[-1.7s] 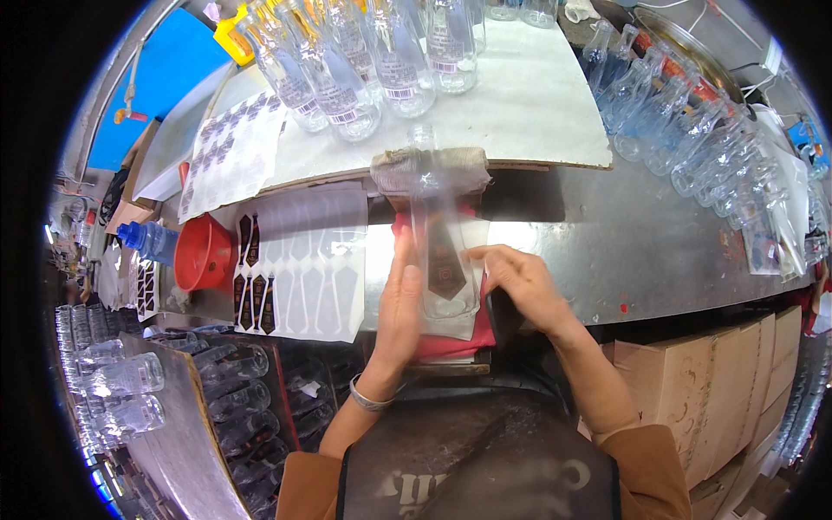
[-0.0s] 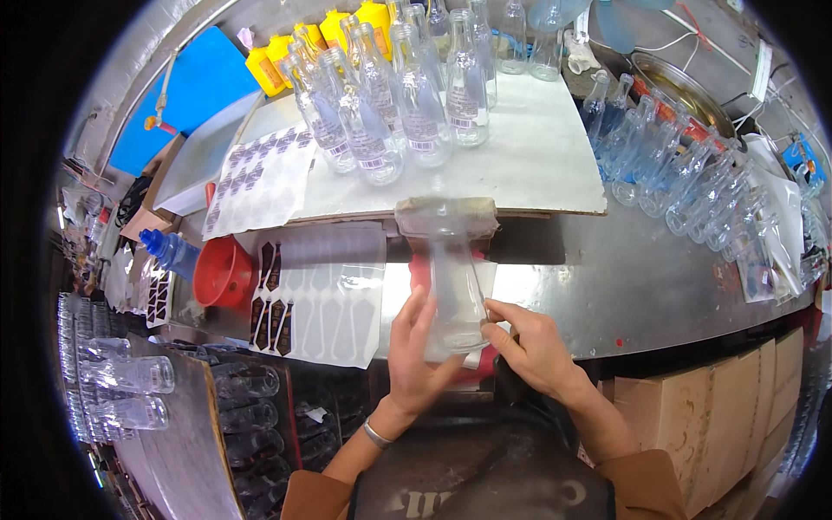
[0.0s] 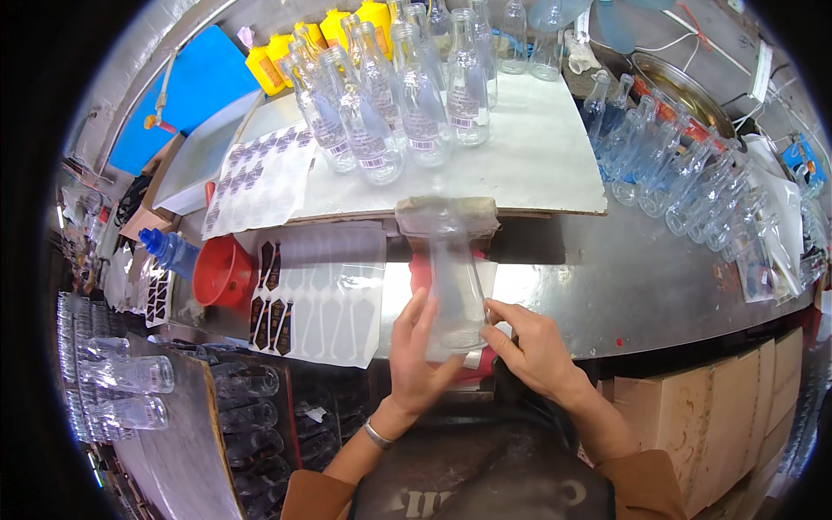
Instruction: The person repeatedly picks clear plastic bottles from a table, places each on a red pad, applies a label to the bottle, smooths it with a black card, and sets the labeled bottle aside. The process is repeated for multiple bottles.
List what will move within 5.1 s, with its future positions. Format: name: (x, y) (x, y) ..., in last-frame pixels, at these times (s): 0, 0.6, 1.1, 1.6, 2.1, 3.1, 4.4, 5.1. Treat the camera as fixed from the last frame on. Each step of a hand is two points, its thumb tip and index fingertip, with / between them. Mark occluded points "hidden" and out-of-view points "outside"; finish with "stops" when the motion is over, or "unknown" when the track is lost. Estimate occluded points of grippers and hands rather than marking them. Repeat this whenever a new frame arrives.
black smoothing card: hidden hidden (538, 343) (557, 343) (555, 337) (546, 341) (538, 354) (504, 336)
clear barcode label: hidden hidden hidden hidden hidden (222, 222) (460, 294) (456, 297)
left hand: (459, 348)/(429, 292) (411, 323)/(368, 273) (279, 191)/(259, 189) (212, 229)/(204, 234) (206, 208)/(210, 214) (239, 215)/(229, 208) (445, 321)/(456, 309) (443, 313)/(444, 271)
right hand: (486, 329)/(487, 305) (511, 325)/(514, 300) (532, 301)/(532, 286) (553, 304)/(552, 291) (550, 302)/(550, 289) (543, 309)/(544, 297) (531, 316)/(529, 298) (472, 296)/(476, 271)

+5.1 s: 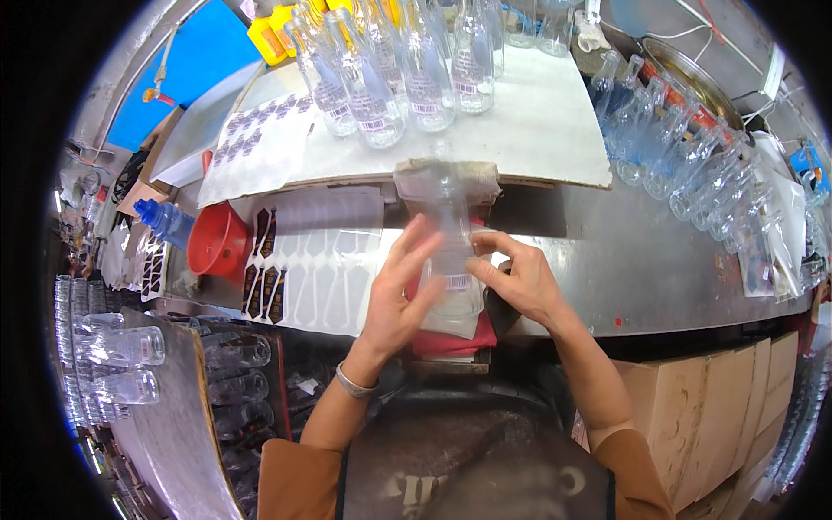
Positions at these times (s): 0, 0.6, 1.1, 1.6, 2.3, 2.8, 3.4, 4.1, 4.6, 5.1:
clear bottle: (449, 247) (450, 249) (450, 246) (452, 248) (454, 250) (465, 244) (443, 245) (442, 244) (449, 247) (429, 248)
black smoothing card: (501, 307) (494, 315) (494, 313) (501, 292) (439, 281) (423, 185) (469, 200) (460, 198) (453, 197) (466, 318)
clear barcode label: (452, 264) (452, 264) (452, 264) (453, 262) (455, 260) (473, 263) (443, 270) (446, 268) (449, 266) (423, 273)
right hand: (469, 263)/(474, 239) (462, 269)/(471, 247) (465, 269)/(470, 246) (489, 253)/(484, 239) (467, 307)/(454, 295) (449, 232)/(447, 222) (490, 229)/(487, 209) (433, 270)/(436, 261) (469, 241)/(470, 231) (490, 336)/(485, 320)

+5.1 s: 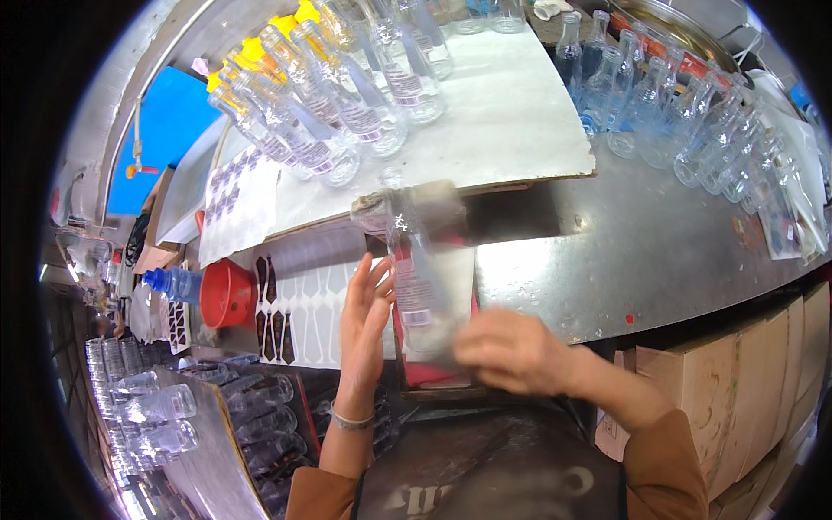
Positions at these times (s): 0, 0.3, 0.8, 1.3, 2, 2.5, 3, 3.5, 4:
clear bottle: (412, 273) (413, 241) (492, 221) (460, 37) (451, 41) stops
clear bottle: (507, 13) (507, 13) (507, 13) (505, 7) outside outside (422, 241) (435, 264) (433, 266)
black smoothing card: (449, 348) (524, 286) (542, 258) (487, 30) outside outside (433, 231) (495, 371) hidden
clear barcode label: (413, 298) (420, 254) (436, 162) (458, 61) (449, 62) stops
left hand: (391, 299)/(369, 256) (431, 280)/(393, 236) (441, 338)/(380, 268) (403, 308)/(369, 259) (365, 302)/(349, 266) (402, 308)/(387, 268) (414, 289)/(397, 243) (420, 305)/(397, 262) (419, 294)/(395, 252)
right hand: (479, 362)/(468, 350) (518, 253)/(498, 249) (457, 161)/(481, 128) outside outside outside (441, 235)/(445, 219) (468, 318)/(469, 280) (461, 332)/(461, 291)

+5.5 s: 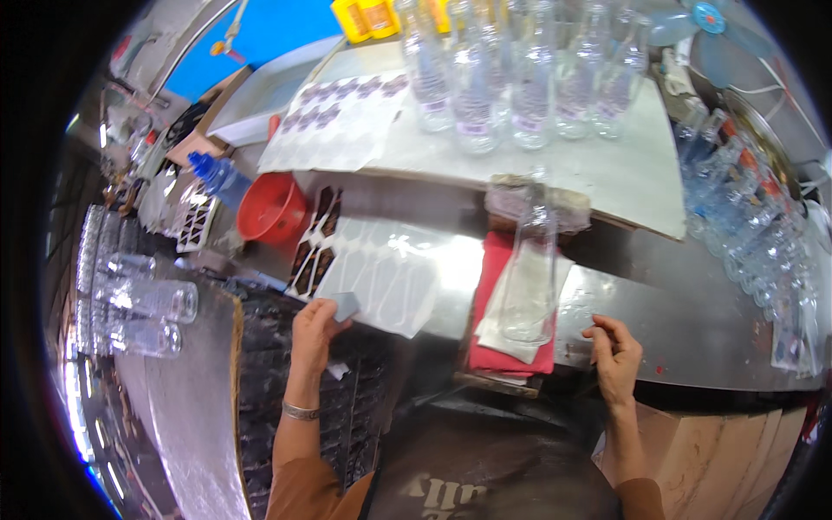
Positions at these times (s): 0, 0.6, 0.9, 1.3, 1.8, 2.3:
dark tie-shaped label: (341, 305) (538, 283) (531, 277) (532, 274) (529, 286) (529, 286)
left hand: (333, 301)/(340, 303) (519, 325)/(520, 316) (524, 287)/(537, 235) (521, 290)/(534, 236) (519, 321)/(500, 245) (513, 305)/(502, 250)
right hand: (594, 330)/(593, 319) (575, 319)/(576, 304) (536, 297)/(551, 253) (529, 307)/(549, 259) (542, 311)/(553, 272) (536, 308)/(548, 269)

